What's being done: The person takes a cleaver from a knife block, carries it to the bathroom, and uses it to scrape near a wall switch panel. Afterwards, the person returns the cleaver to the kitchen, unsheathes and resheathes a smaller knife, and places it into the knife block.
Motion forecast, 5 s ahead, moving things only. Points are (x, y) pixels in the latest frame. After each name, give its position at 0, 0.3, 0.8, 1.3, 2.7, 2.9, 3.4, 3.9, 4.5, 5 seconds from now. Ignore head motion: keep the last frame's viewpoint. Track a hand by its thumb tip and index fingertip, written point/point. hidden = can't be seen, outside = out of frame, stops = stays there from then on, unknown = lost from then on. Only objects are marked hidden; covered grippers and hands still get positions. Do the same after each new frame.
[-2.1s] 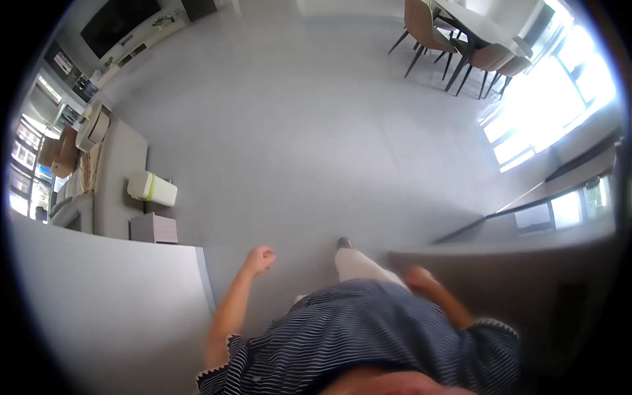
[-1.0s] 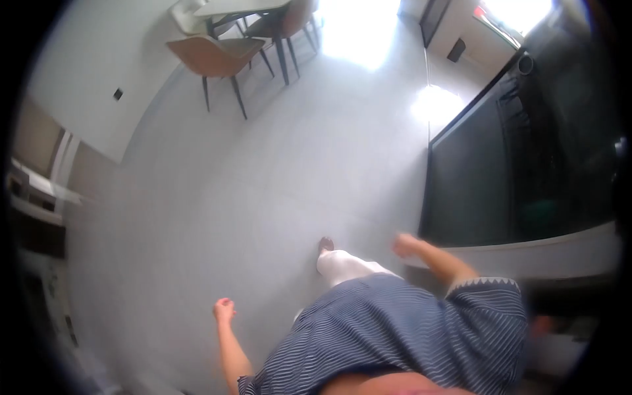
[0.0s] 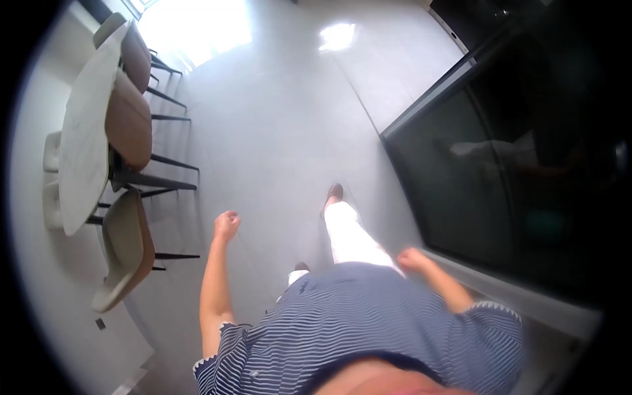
left hand: (237, 220)/(236, 215) (244, 179)/(242, 177) (242, 44)/(241, 47) outside/(315, 3) outside outside outside outside outside outside
right hand: (401, 262)/(399, 262) (406, 157)/(403, 160) (400, 61)/(398, 66) (429, 33)/(429, 38) outside outside outside stops

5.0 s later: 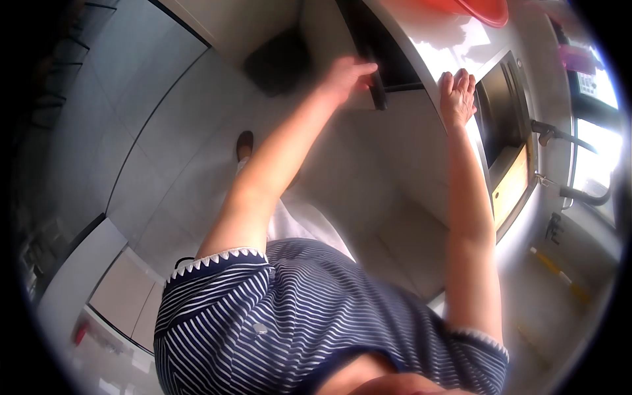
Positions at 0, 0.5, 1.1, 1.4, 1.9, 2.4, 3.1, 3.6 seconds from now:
beige cabinet door: (338, 49) (327, 52) (311, 68) (312, 66) (328, 47) (326, 28) outside outside
left hand: (375, 65)/(371, 65) (354, 70)/(352, 70) (347, 72)/(345, 71) (351, 73)/(349, 73) (385, 62)/(388, 58) (385, 65)/(391, 57) unknown
right hand: (446, 74)/(464, 71) (447, 73)/(467, 70) (447, 73)/(466, 67) (449, 74)/(469, 70) (437, 75)/(457, 71) (435, 83)/(457, 78) (439, 83)/(463, 77) unknown

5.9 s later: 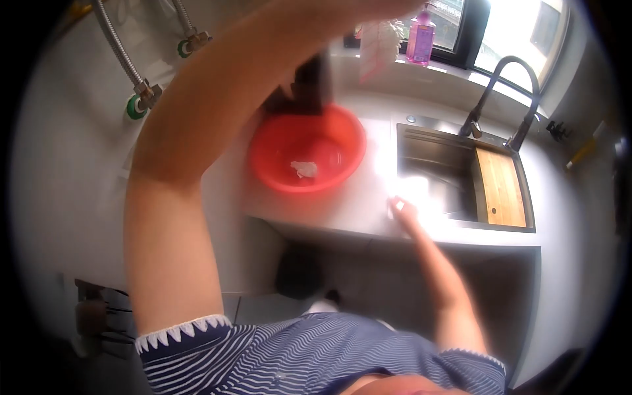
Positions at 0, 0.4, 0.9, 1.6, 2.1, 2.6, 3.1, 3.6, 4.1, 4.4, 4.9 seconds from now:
steel cleaver with red-brown handle: hidden (324, 151) (216, 249) (94, 370) (84, 357) (79, 335) (66, 307) (58, 293) (46, 295) (42, 286) (36, 273)
left hand: (444, 13)/(445, 13) (357, 242)/(365, 231) (183, 285)/(187, 287) (87, 369)/(88, 363) (82, 363)/(84, 359) (96, 360)/(98, 362) (82, 336)/(83, 335) (74, 319)/(75, 319) (63, 317)/(64, 317) (58, 305)/(59, 306) (52, 301)/(53, 301)
right hand: (401, 184)/(401, 182) (359, 181)/(348, 176) (232, 275)/(238, 279) (97, 376)/(97, 377) (87, 362)/(89, 364) (76, 333)/(78, 335) (68, 312)/(69, 312) (60, 292)/(60, 292) (48, 297)/(48, 297) (44, 290)/(44, 289) (38, 281)/(38, 280)

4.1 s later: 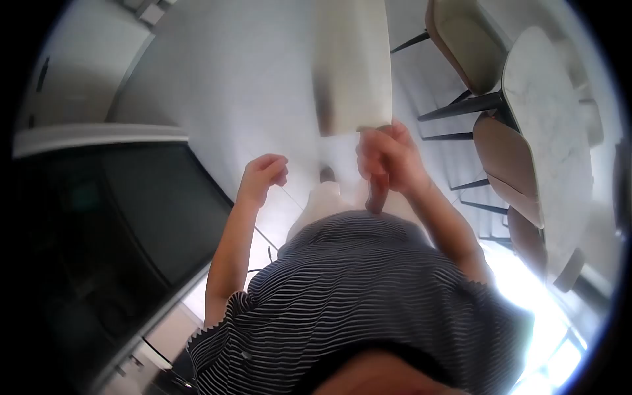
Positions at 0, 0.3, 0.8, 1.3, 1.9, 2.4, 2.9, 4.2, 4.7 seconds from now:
steel cleaver with red-brown handle: (355, 77) outside hidden hidden hidden hidden hidden hidden hidden
left hand: (284, 165)/(287, 166) (272, 57)/(275, 61) outside outside outside unknown
right hand: (371, 141)/(372, 135) outside outside unknown

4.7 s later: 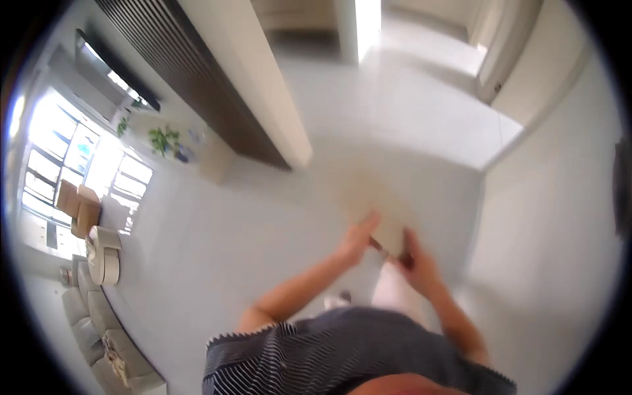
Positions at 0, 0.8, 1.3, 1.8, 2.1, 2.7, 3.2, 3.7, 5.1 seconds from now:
steel cleaver with red-brown handle: (380, 217) (345, 40) (321, 3) outside outside outside outside outside outside
left hand: (373, 213)/(381, 217) (351, 37)/(354, 43) (323, 2)/(324, 5) outside outside outside outside outside outside
right hand: (400, 263)/(410, 228) (368, 59)/(366, 42) (337, 12)/(332, 3) outside outside outside outside outside outside

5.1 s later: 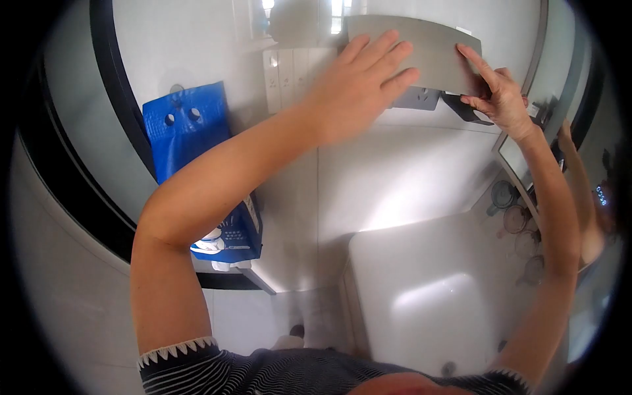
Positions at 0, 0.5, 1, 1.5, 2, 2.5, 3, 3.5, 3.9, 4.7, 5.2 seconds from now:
steel cleaver with red-brown handle: (425, 57) (427, 42) (426, 28) (421, 24) (431, 2) outside outside outside outside outside outside
left hand: (378, 87)/(412, 73) (386, 73)/(416, 59) (383, 60)/(413, 45) (379, 55)/(411, 40) (387, 49)/(433, 31) (336, 216)/(358, 215) (305, 245)/(322, 238) (297, 251)/(314, 242) (293, 253)/(308, 244) (284, 254)/(299, 244) (284, 254)/(296, 244)
right hand: (464, 105)/(460, 49) (466, 90)/(463, 38) (466, 81)/(461, 25) (466, 77)/(458, 19) (479, 57)/(472, 18) outside outside outside outside outside outside

